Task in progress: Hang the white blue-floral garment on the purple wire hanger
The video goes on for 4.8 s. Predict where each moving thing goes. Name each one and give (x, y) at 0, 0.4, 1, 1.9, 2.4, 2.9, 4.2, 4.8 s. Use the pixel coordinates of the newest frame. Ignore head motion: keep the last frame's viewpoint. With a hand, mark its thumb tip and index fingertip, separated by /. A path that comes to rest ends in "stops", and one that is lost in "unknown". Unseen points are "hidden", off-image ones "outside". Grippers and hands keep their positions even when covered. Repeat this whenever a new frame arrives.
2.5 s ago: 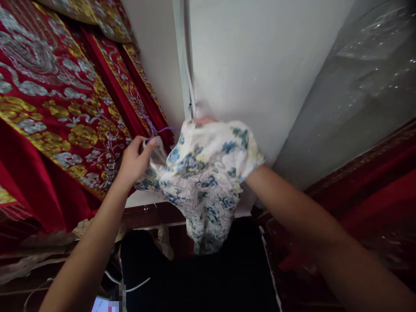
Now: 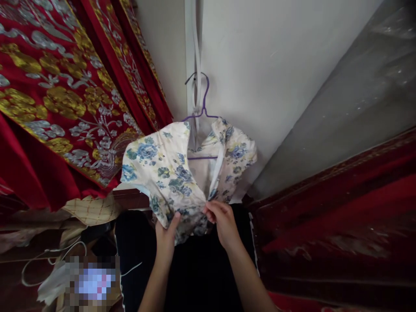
white blue-floral garment: (185, 178) (200, 167) (197, 167) (200, 169) (201, 182) (188, 210) (193, 195) (189, 188)
purple wire hanger: (203, 135) (203, 135) (203, 135) (203, 135) (203, 135) (203, 135) (203, 135) (213, 139)
left hand: (178, 215)/(167, 205) (201, 209)/(197, 199) (201, 196)/(201, 193) (187, 122)/(188, 121) (153, 184)/(156, 191) (230, 221)/(234, 221) (169, 191)/(170, 187) (166, 138)/(172, 128)
right hand: (205, 202)/(203, 214) (199, 206)/(196, 218) (213, 133)/(209, 145) (203, 154)/(201, 165) (209, 197)/(209, 210) (209, 197)/(201, 207) (230, 155)/(229, 159) (222, 174)/(213, 170)

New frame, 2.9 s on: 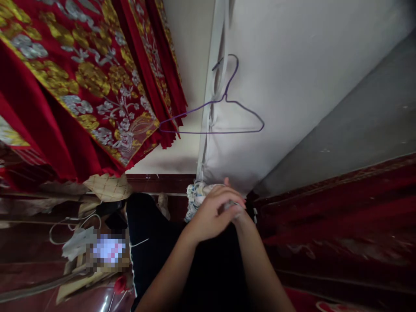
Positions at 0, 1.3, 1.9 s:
white blue-floral garment: (198, 198) (202, 185) (201, 177)
purple wire hanger: (218, 115) (218, 115) (232, 130)
left hand: (241, 212)/(245, 212) (180, 178)/(181, 175) (182, 125)/(190, 116)
right hand: (219, 188)/(209, 197) (244, 149)/(242, 153) (235, 168)/(226, 162)

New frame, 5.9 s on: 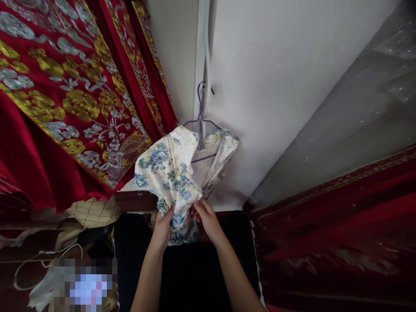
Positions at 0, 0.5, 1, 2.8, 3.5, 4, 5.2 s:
white blue-floral garment: (182, 178) (191, 174) (199, 173) (215, 212) (187, 199) (192, 189) (209, 175)
purple wire hanger: (200, 137) (200, 137) (200, 137) (200, 137) (200, 137) (217, 133) (209, 121)
left hand: (176, 205)/(172, 197) (187, 214)/(181, 207) (198, 212)/(197, 217) (217, 205)/(221, 198) (160, 201)/(154, 204) (171, 151)/(170, 147) (166, 135)/(168, 133)
right hand: (194, 202)/(193, 208) (196, 209)/(196, 219) (210, 153)/(208, 162) (221, 183)/(200, 195) (215, 162)/(209, 162) (223, 168)/(215, 170) (267, 140)/(251, 146)

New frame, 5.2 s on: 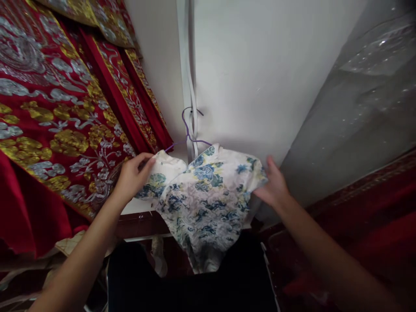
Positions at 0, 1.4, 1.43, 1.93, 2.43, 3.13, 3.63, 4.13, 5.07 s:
white blue-floral garment: (203, 198) (192, 197) (191, 194) (192, 210) (183, 206) (207, 191) (204, 196) (186, 199) (203, 260)
purple wire hanger: (194, 147) (220, 144) (218, 141) (194, 163) stops
left hand: (156, 160)/(159, 157) (145, 194)/(165, 195) (150, 198)/(165, 196) (161, 223)/(163, 216) (158, 233)/(155, 227) (206, 244)/(208, 243) (201, 203)/(200, 189) (122, 171)/(127, 172) (201, 238)/(202, 217)
right hand: (257, 157)/(243, 163) (237, 171)/(247, 148) (235, 168)/(245, 144) (227, 207)/(226, 198) (197, 219)/(199, 235) (210, 211)/(208, 221) (210, 174)/(206, 183) (204, 216)/(205, 225) (200, 223)/(189, 237)

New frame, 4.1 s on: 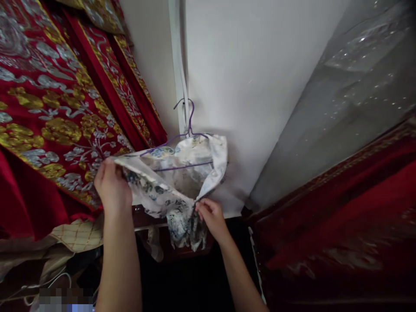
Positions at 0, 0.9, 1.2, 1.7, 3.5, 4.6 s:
white blue-floral garment: (179, 186) (193, 237) (190, 230) (190, 210) (196, 257) (174, 189)
purple wire hanger: (187, 149) (187, 149) (187, 149) (187, 149) (178, 189) (176, 133)
left hand: (116, 161)/(121, 162) (192, 219)/(194, 202) (175, 230)/(181, 232) unknown
right hand: (196, 202)/(197, 210) (191, 207)/(182, 220) (193, 207)/(180, 202) (208, 174)/(208, 177) (201, 259)/(207, 242) (206, 142)/(209, 118)

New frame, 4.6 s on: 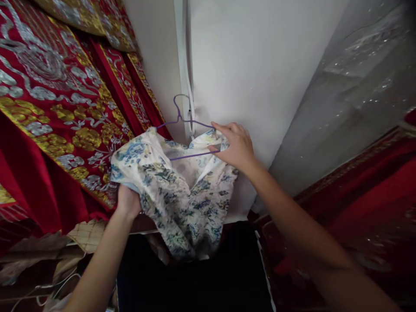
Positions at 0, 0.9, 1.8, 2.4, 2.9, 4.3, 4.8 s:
white blue-floral garment: (182, 191) (180, 194) (189, 194) (185, 189) (188, 187) (192, 188) (203, 207)
purple wire hanger: (184, 139) (186, 155) stops
left hand: (135, 167)/(155, 166) (172, 213)/(169, 207) (167, 213)/(165, 208) (177, 216)/(176, 209) (196, 228)/(196, 223) unknown
right hand: (212, 146)/(214, 124) (222, 152)/(228, 151) (198, 171)/(197, 161) (194, 212)/(195, 221) (194, 226)/(194, 237) (198, 202)/(197, 210) (205, 212)/(204, 224)

